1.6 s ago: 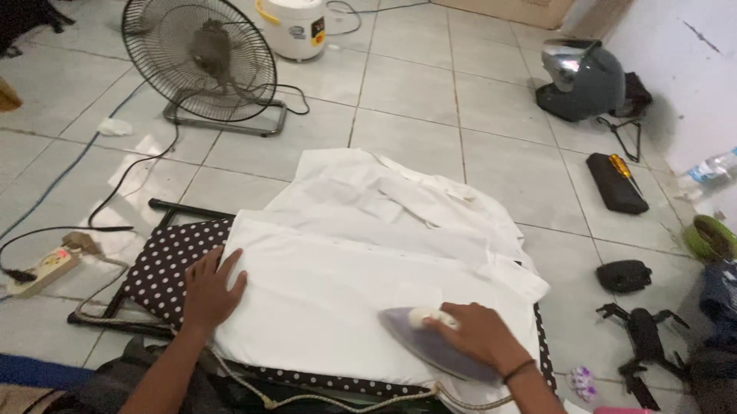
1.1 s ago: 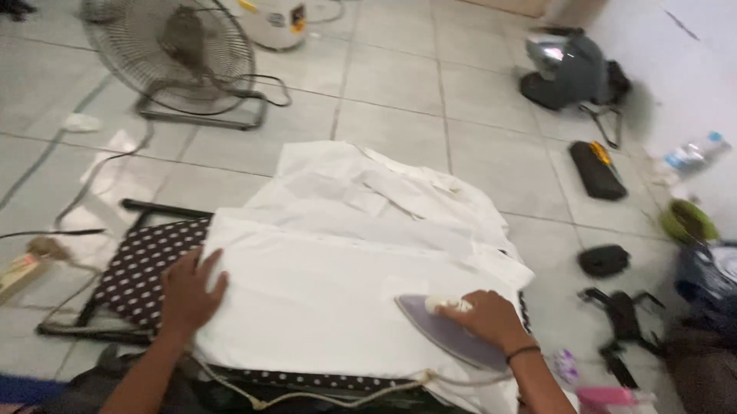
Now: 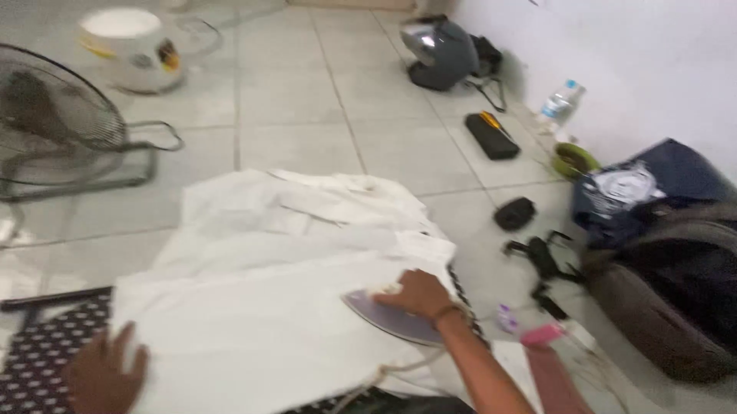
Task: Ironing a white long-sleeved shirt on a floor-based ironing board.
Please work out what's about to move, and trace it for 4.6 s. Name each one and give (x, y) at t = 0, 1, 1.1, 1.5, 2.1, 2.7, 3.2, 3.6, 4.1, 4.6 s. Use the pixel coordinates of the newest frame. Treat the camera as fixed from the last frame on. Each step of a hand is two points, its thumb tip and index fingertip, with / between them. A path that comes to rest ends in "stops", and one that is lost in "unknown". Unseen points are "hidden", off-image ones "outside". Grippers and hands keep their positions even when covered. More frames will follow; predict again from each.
purple and white iron: (398, 314) (245, 337) (238, 337) (342, 330) (345, 327) (211, 359) (318, 350) (358, 358) (226, 402) outside
left hand: (142, 346)/(128, 321) (143, 341)/(127, 315) (142, 341)/(126, 315) (148, 344)/(133, 315) (130, 350)/(128, 321) stops
right hand: (377, 300)/(405, 294) (208, 331)/(254, 317) (204, 332)/(252, 318) (316, 318)/(352, 310) (323, 318)/(360, 322) (168, 348)/(224, 326) (290, 342)/(331, 326) (333, 353)/(374, 344) (183, 408)/(243, 381) outside/(202, 396)

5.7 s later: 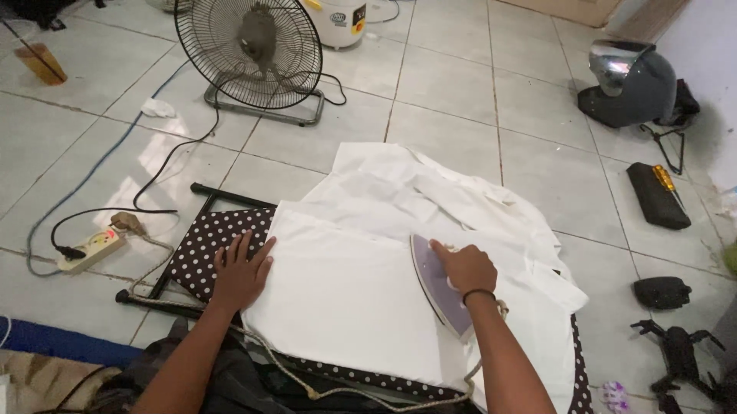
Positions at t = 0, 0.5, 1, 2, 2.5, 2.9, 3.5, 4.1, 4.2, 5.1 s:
purple and white iron: (444, 285) (479, 309) (525, 315) (380, 275) (296, 250) (363, 264) (368, 263) (302, 234) (312, 239) (437, 290)
right hand: (429, 244)/(454, 272) (468, 270)/(491, 298) (519, 274)/(544, 300) (357, 257)/(391, 266) (272, 228)/(308, 232) (340, 243)/(370, 247) (346, 238)/(378, 254) (275, 211)/(310, 218) (286, 216)/(319, 225) (433, 269)/(433, 258)

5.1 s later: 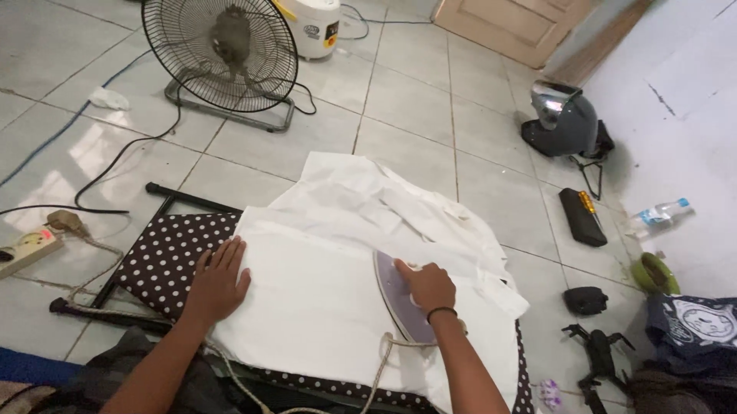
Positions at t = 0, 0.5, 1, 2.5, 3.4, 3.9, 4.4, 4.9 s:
purple and white iron: (407, 298) (468, 322) (487, 321) (418, 345) (363, 335) (377, 342) (291, 322) (294, 316)
left hand: (245, 271)/(239, 243) (246, 271)/(241, 242) (247, 269)/(243, 239) (251, 271)/(246, 241) (253, 266)/(249, 238) (256, 267)/(250, 239) (253, 255)/(250, 239) (244, 260)/(248, 241)
right hand: (404, 278)/(403, 267) (465, 284)/(486, 307) (487, 283)/(507, 309) (407, 336)/(431, 336) (349, 327)/(373, 314) (363, 334)/(391, 335) (260, 305)/(297, 314) (267, 298)/(305, 308)

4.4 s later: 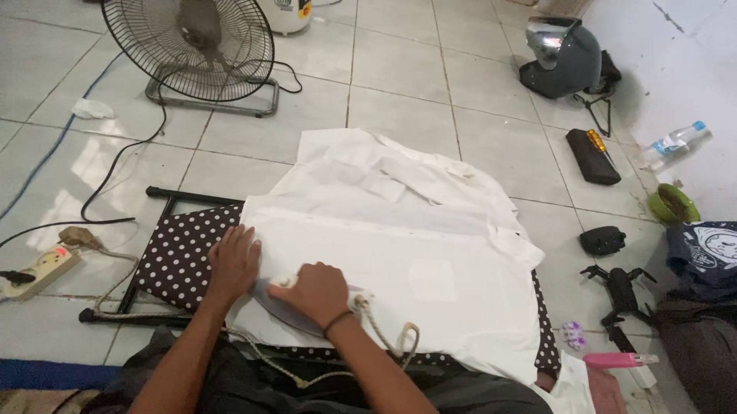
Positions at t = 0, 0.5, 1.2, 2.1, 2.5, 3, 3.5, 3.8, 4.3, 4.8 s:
purple and white iron: (303, 304) (305, 297) (386, 291) (339, 277) (339, 277) (342, 274) (215, 215) (181, 203) (190, 229) (195, 249)
left hand: (255, 245)/(250, 229) (247, 251)/(248, 232) (251, 253)/(247, 229) (255, 253)/(252, 229) (281, 242)/(281, 240) (322, 214)/(332, 241) (182, 203)/(198, 211) (143, 207)/(170, 225) (169, 268)/(174, 272) (199, 277)/(190, 285)
right hand: (268, 291)/(306, 295) (273, 284)/(313, 288) (370, 249)/(389, 274) (421, 271)/(438, 256) (431, 292)/(449, 268) (433, 289)/(449, 266) stops

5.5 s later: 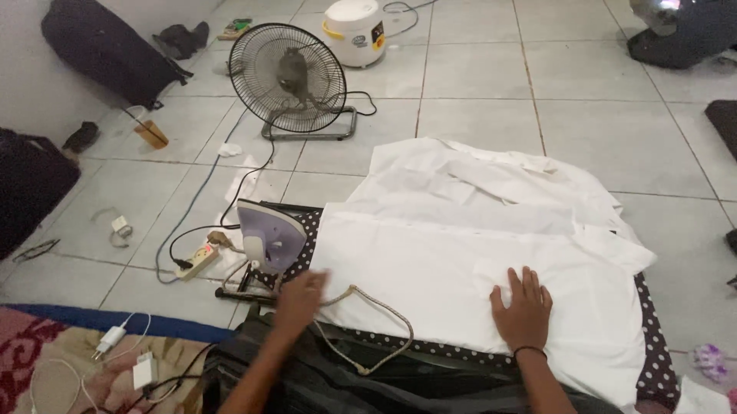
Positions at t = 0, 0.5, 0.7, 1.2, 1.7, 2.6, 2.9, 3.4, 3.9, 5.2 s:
white long-sleeved shirt: (478, 251) (478, 251) (478, 251) (478, 251) (478, 251) (478, 251) (478, 251) (445, 257) (443, 257) (445, 291)
left hand: (327, 275)/(322, 276) (374, 314)/(353, 298) (368, 338)/(342, 317) (380, 358)/(352, 334) (409, 376)/(406, 349) (333, 273)/(325, 252) (331, 248)/(319, 231) (322, 244)/(322, 235) (308, 253)/(314, 252) (350, 237)/(337, 222)
right hand: (496, 290)/(512, 271) (497, 289)/(513, 269) (496, 290)/(512, 270) (496, 289)/(513, 270) (492, 292)/(509, 273) (484, 284)/(499, 264) (543, 280)/(548, 263) (619, 290)/(615, 274) (604, 272)/(611, 265) (593, 279)/(598, 265)

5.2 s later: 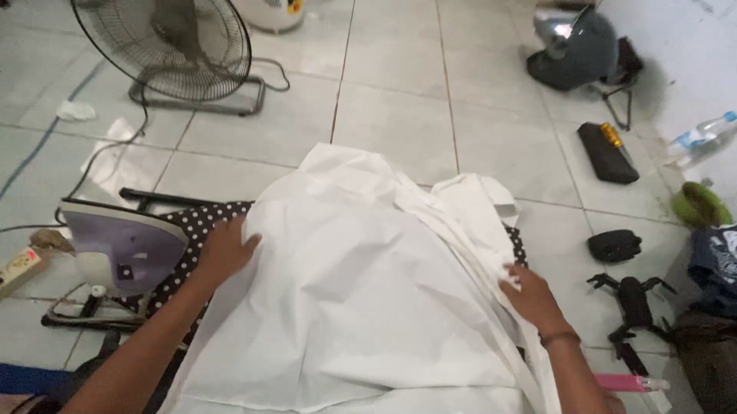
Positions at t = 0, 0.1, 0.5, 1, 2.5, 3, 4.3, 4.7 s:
white long-sleeved shirt: (363, 293) (365, 285) (357, 304) (372, 351) (370, 375) (374, 382) (371, 376) (368, 382)
left hand: (258, 237)/(242, 218) (259, 233)/(252, 209) (220, 256)/(230, 247) (234, 317)/(228, 302) (164, 350)/(162, 351) (268, 386)/(274, 369) (232, 348)/(226, 343) (221, 341)/(219, 341)
right hand: (500, 283)/(503, 269) (490, 273)/(501, 254) (548, 290)/(552, 286) (600, 381)/(611, 385) outside/(565, 408) (490, 341)/(508, 332) (493, 315)/(517, 334) (495, 287)/(495, 292)

